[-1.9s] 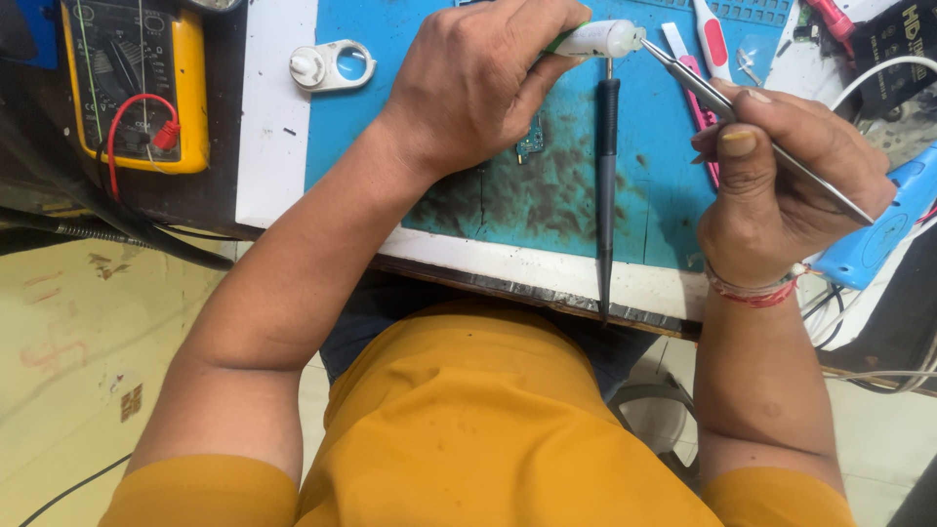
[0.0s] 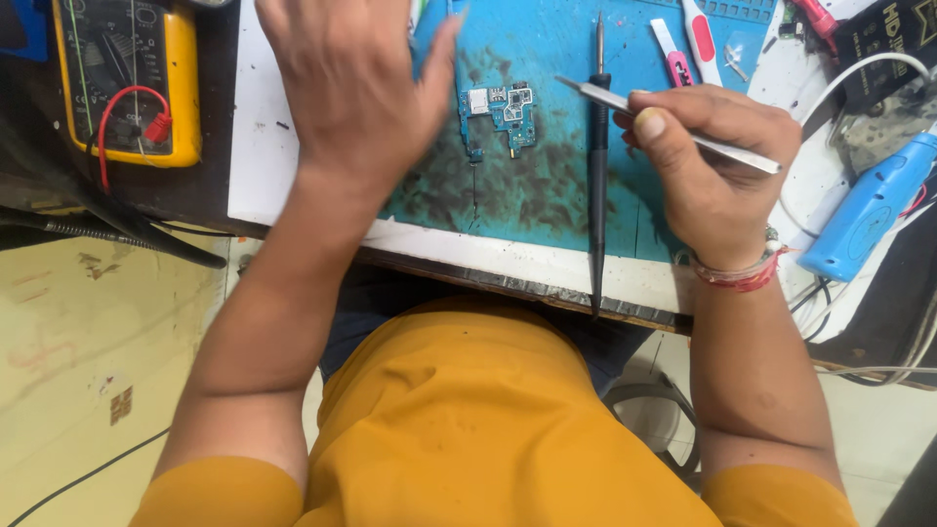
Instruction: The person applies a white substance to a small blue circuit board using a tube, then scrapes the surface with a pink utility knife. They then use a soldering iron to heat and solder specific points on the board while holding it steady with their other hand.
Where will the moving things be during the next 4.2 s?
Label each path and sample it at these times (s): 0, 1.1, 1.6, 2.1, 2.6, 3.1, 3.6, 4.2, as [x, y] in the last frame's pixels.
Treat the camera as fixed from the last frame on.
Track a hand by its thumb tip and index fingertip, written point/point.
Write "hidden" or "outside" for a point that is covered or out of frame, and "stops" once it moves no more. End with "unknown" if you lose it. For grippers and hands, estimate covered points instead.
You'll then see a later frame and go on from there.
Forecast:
metal tweezers: [671, 126] [653, 124] [653, 125] [730, 91] outside stops
black soldering iron: [597, 164] [597, 164] [597, 164] [597, 164] [597, 164] [636, 103] [751, 94] [707, 103]
left hand: [455, 55]/[421, 6] [503, 158]/[502, 115] [505, 158]/[500, 116] [510, 159]/[503, 117] [509, 159]/[502, 112] [513, 162]/[504, 108] [513, 158]/[512, 106] [498, 115]/[512, 41]
right hand: [644, 113]/[643, 93] [620, 119]/[627, 117] [619, 122]/[626, 119] [692, 71]/[698, 54] [677, 96]/[692, 85] [635, 104]/[662, 92] [705, 99]/[744, 72] [677, 62]/[679, 45]

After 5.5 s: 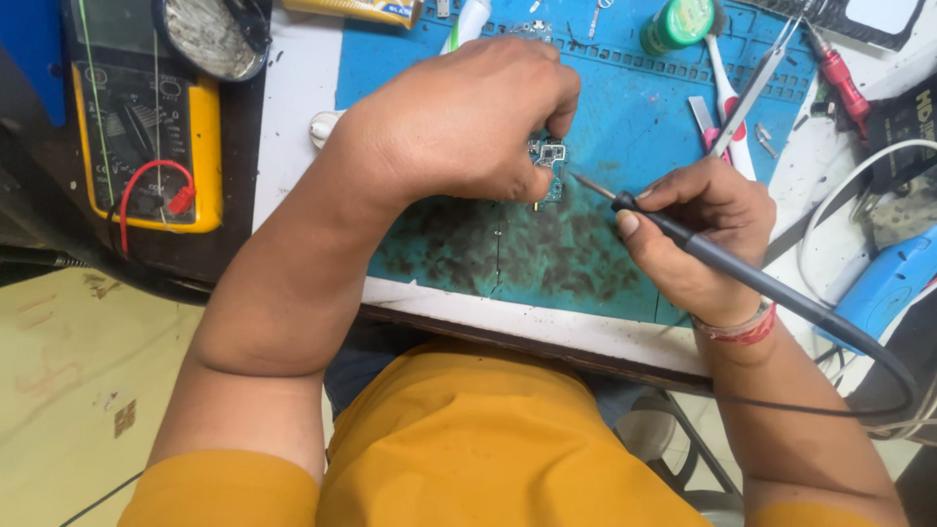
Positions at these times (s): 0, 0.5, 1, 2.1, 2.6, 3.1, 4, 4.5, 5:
right hand: [628, 216]/[651, 212] [617, 217]/[642, 214] [616, 216]/[643, 212] [614, 213]/[644, 210] [614, 210]/[643, 207] [616, 207]/[644, 207] stops

